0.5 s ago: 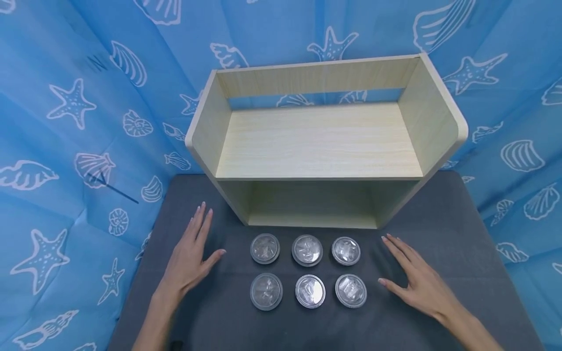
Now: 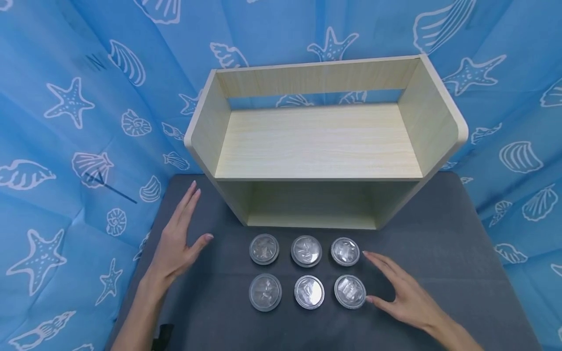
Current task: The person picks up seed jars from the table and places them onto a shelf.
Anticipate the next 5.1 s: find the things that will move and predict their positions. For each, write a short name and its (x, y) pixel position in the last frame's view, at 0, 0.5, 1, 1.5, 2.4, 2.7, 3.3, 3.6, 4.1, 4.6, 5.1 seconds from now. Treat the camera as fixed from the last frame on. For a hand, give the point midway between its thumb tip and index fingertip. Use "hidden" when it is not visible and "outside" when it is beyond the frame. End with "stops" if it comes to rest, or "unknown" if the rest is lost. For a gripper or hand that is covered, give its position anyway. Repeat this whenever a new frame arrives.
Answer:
clear plastic seed jar: (350, 292) (350, 292) (350, 292) (350, 290) (350, 275) (348, 268) (334, 253) (327, 246) (312, 230) (299, 212) (285, 189)
left hand: (212, 213) (201, 187) (200, 168) (202, 155) (203, 129) (203, 125) (202, 123) stops
right hand: (371, 276) (361, 285) (352, 290) (351, 290) (351, 277) (349, 267) (335, 254) (329, 246) (314, 231) (300, 212) (285, 188)

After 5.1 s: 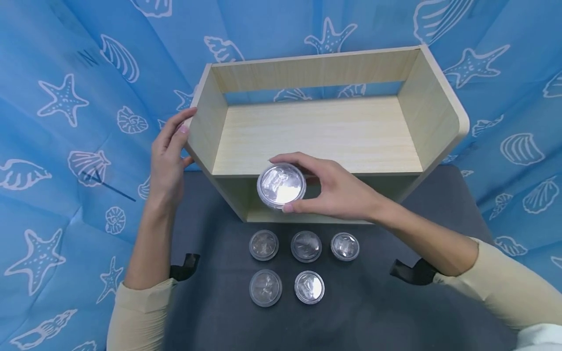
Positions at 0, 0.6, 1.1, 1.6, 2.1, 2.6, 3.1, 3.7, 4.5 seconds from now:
clear plastic seed jar: (282, 186) (264, 160) (251, 143) (245, 140) stops
right hand: (282, 186) (265, 155) (253, 138) (247, 133) (243, 132) (252, 132) (276, 138) (305, 159) (338, 199)

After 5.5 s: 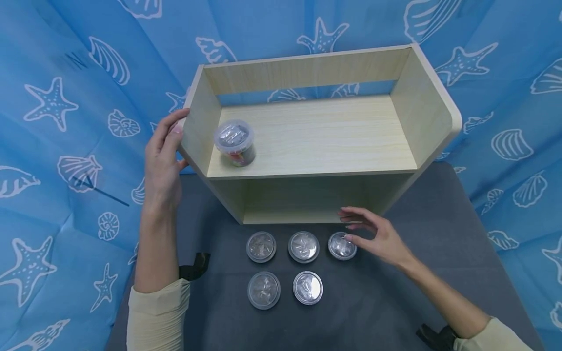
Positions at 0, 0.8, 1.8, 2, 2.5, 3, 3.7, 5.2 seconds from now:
clear plastic seed jar: (342, 246) (342, 246) (343, 245) (343, 245) (343, 239) (343, 235) (341, 229) (326, 193)
right hand: (350, 224) (347, 234) (343, 245) (343, 244) (344, 238) (343, 234) (342, 227) (329, 192)

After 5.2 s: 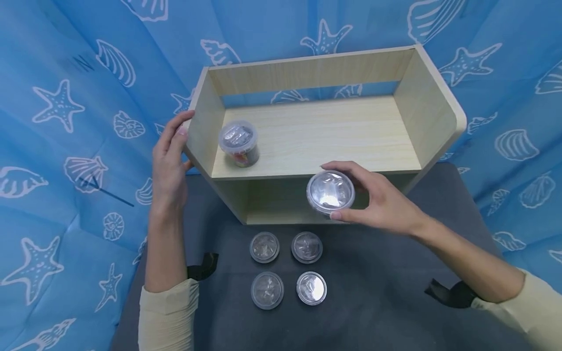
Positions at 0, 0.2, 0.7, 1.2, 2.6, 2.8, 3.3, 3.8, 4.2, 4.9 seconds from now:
clear plastic seed jar: (330, 193) (328, 184) (317, 164) (307, 149) (299, 137) stops
right hand: (333, 192) (330, 183) (320, 159) (312, 143) (313, 131) (319, 135) (332, 154) (342, 187) (341, 215) (324, 255)

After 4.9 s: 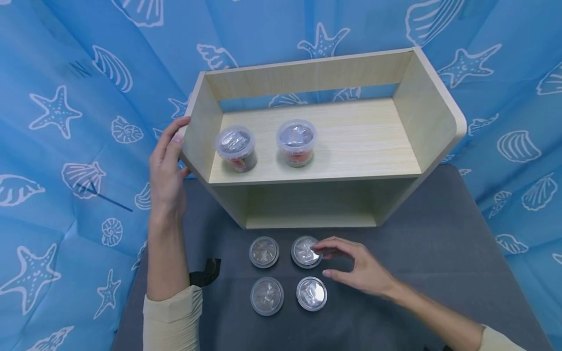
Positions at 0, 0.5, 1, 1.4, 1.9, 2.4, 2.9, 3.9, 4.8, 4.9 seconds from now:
clear plastic seed jar: (312, 293) (312, 293) (312, 293) (312, 293) (312, 294) (309, 294) (310, 284) (325, 261) (349, 214) (352, 208)
right hand: (323, 260) (316, 278) (311, 287) (309, 292) (308, 297) (305, 297) (307, 287) (323, 260) (349, 213) (352, 206)

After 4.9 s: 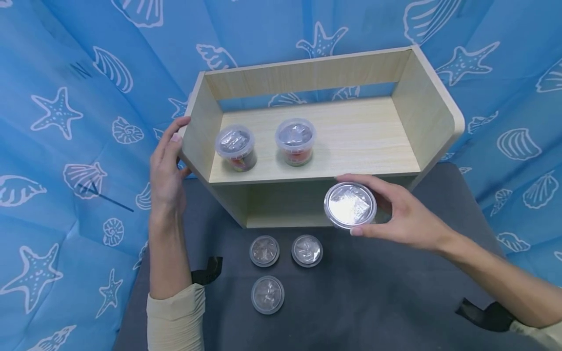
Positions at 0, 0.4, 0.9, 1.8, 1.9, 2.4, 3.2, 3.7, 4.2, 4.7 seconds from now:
clear plastic seed jar: (350, 206) (363, 174) (368, 139) (358, 134) stops
left hand: (190, 125) (190, 125) (190, 125) (189, 126) (189, 126) (186, 125) (178, 159) (194, 189) (220, 209) (249, 227)
right hand: (351, 204) (364, 171) (370, 133) (364, 125) (364, 125) (371, 124) (401, 118) (432, 112) (455, 104) (455, 108)

